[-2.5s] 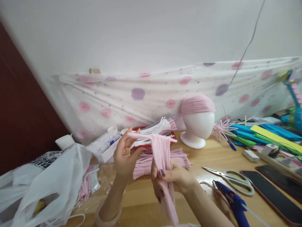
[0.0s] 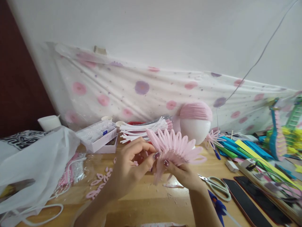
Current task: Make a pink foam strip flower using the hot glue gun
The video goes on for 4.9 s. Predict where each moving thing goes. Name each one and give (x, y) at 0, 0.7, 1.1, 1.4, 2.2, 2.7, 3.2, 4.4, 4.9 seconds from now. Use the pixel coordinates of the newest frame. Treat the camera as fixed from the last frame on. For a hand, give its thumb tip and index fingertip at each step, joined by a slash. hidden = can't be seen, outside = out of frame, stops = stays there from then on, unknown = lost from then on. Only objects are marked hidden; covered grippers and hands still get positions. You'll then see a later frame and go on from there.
pink looped-strip flower fan: (173, 153) (169, 153) (170, 151) (171, 152) (173, 155) (171, 152) (172, 155) (178, 160) (179, 160)
left hand: (155, 154)/(156, 157) (155, 151)/(156, 155) (145, 145)/(144, 142) (143, 144)/(147, 141) (146, 148)/(152, 150) (143, 147)/(151, 147) (142, 150)/(152, 148) (152, 154)/(158, 154) (156, 158)/(161, 160)
right hand: (163, 162)/(155, 170) (160, 160)/(156, 169) (161, 155)/(155, 158) (161, 159)/(154, 158) (160, 162)/(153, 163) unknown

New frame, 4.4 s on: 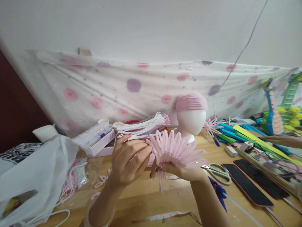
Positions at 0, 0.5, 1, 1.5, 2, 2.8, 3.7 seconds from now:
pink looped-strip flower fan: (173, 153) (174, 153) (172, 147) (172, 141) (168, 143) (171, 143) (164, 145)
left hand: (147, 150)/(152, 150) (151, 154)/(155, 155) (151, 149)/(152, 147) (151, 145)/(154, 145) (141, 138)/(141, 141) (156, 153)/(158, 152) (154, 153)/(153, 160)
right hand: (155, 168)/(148, 174) (157, 168)/(149, 143) (156, 160)/(149, 162) (156, 147)/(154, 149) (151, 153)/(152, 156) unknown

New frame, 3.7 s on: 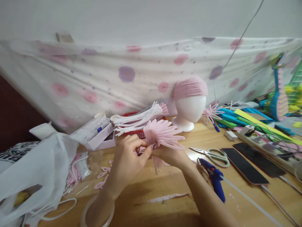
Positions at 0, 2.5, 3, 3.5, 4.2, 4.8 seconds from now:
pink looped-strip flower fan: (160, 135) (166, 134) (172, 130) (186, 126) (183, 127) (167, 138)
left hand: (149, 143)/(149, 151) (164, 168)/(163, 176) (147, 175)/(151, 177) (126, 160)/(120, 170) (141, 169)/(139, 163) (140, 177)/(133, 154)
right hand: (145, 150)/(154, 154) (155, 155)/(156, 150) (159, 145)/(161, 147) (174, 136)/(168, 136) (174, 137)/(170, 136) (162, 157)/(163, 155)

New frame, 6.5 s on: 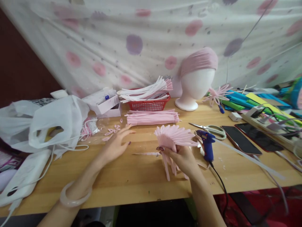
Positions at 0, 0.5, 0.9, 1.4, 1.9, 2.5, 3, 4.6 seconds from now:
pink looped-strip flower fan: (172, 138) (170, 138) (165, 137) (168, 138) (169, 139) (165, 139) (162, 143) (161, 128)
left hand: (131, 140)/(134, 133) (134, 138)/(132, 137) (125, 138)/(133, 132) (128, 134)/(128, 126) (134, 140)/(133, 141) (169, 167)/(162, 176) (157, 151)/(159, 153) (158, 125)/(159, 126)
right hand: (160, 147)/(160, 150) (158, 148)/(156, 150) (160, 149)/(161, 153) (158, 149)/(161, 149) (158, 149)/(159, 149) (154, 142)/(155, 146) (187, 127)/(162, 134) (182, 116)/(169, 118)

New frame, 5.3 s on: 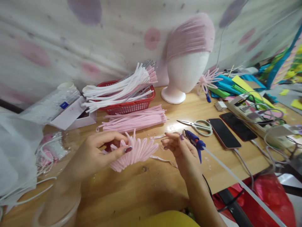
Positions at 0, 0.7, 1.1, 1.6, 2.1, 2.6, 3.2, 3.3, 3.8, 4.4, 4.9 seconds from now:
pink looped-strip flower fan: (134, 152) hidden hidden (121, 146) (129, 143) (137, 146) (137, 149) (136, 148) (147, 159) (143, 167) (143, 167)
right hand: (178, 136)/(168, 135) (177, 138)/(179, 151) (176, 135)/(174, 135) (170, 141)/(168, 133) (176, 139)/(171, 141) (176, 160)/(174, 138) (185, 170)/(185, 153) (185, 169)/(186, 151) (180, 164)/(185, 153) (176, 172)/(183, 156) (180, 170)/(185, 159)

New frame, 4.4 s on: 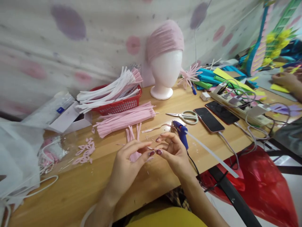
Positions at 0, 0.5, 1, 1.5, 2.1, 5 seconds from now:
pink looped-strip flower fan: (135, 154) (135, 154) (135, 154) (135, 154) (131, 140) (94, 124)
left hand: (149, 150)/(153, 146) (137, 142)/(140, 151) outside (113, 177)/(113, 157) (114, 140)/(117, 136) (86, 123)/(89, 121)
right hand: (157, 150)/(162, 137) (162, 150)/(166, 141) (164, 147)/(167, 141) (154, 160)/(153, 148) (145, 135)/(146, 137) (166, 116)/(159, 113)

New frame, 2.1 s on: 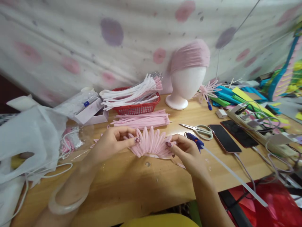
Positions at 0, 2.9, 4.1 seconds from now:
pink looped-strip flower fan: (150, 144) (120, 123) (138, 152)
left hand: (138, 141)/(140, 138) (113, 120)/(115, 120) (160, 151)/(163, 158)
right hand: (167, 143)/(166, 145) (189, 128)/(181, 124) (187, 160)/(176, 147)

